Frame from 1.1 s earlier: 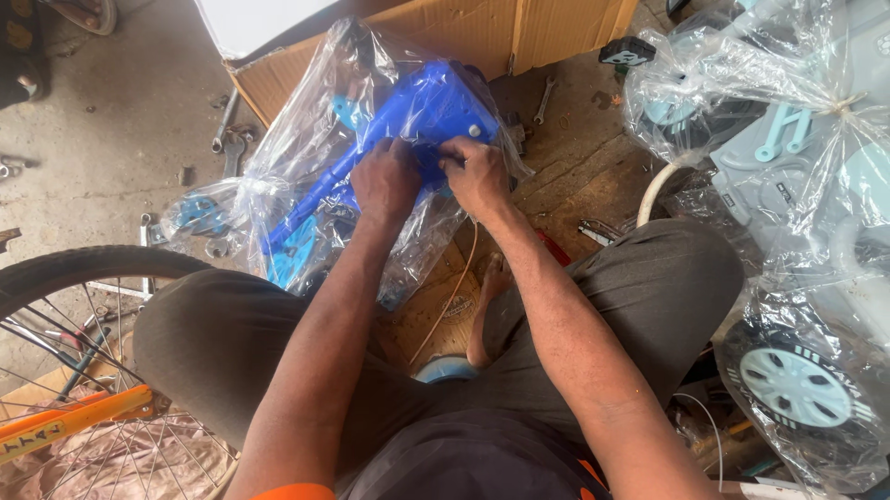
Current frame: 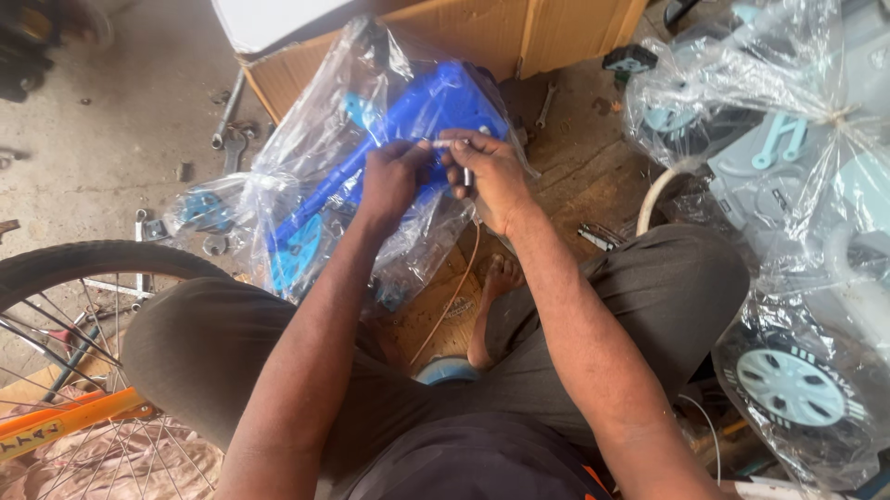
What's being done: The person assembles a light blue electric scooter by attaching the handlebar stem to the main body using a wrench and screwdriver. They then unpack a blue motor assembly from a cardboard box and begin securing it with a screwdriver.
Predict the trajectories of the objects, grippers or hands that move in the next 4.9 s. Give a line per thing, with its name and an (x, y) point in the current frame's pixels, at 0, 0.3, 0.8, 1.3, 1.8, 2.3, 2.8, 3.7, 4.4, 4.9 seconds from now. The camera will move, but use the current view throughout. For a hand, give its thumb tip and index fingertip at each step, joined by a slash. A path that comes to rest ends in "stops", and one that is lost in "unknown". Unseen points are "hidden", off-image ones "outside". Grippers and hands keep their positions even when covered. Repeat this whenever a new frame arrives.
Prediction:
small metal socket wrench: (458, 149) (442, 148) (446, 163) (439, 164) (430, 156) (429, 151) (438, 154) (453, 158) (445, 142) hidden
left hand: (422, 143)/(428, 155) (417, 149)/(425, 148) (406, 148)/(413, 111) (405, 133)/(404, 108) (399, 136)/(398, 105) (394, 146)/(396, 103) (410, 133)/(405, 106) (427, 114)/(424, 112) (422, 107)/(428, 109) (421, 107)/(427, 108)
right hand: (455, 146)/(445, 140) (435, 154)/(435, 142) (444, 168)/(444, 155) (439, 167)/(437, 162) (440, 153)/(435, 146) (434, 145)/(434, 142) (465, 166)/(465, 152) (445, 161)/(442, 144) (442, 127)/(438, 123) (434, 140)/(435, 144)

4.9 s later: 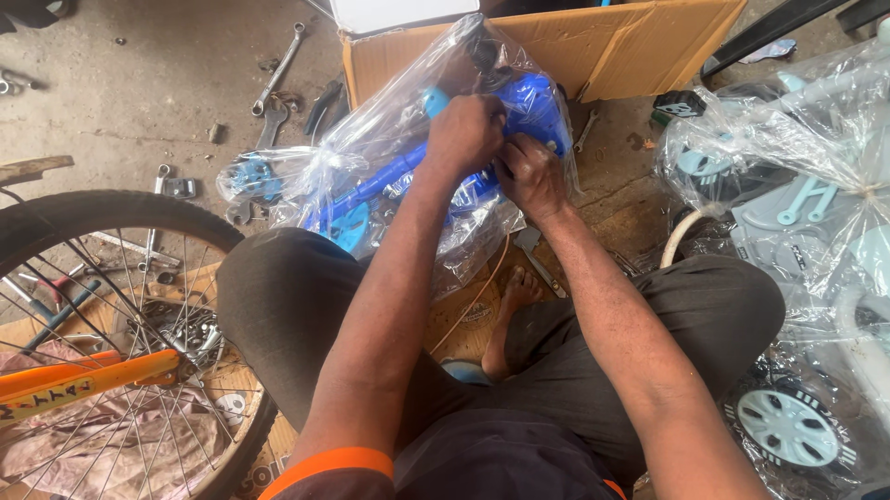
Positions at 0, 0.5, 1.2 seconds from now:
left hand: (499, 114)/(503, 116) (493, 122)/(498, 114) (482, 128)/(476, 116)
right hand: (498, 148)/(499, 151) (498, 144)/(494, 142) (529, 139)/(545, 130)

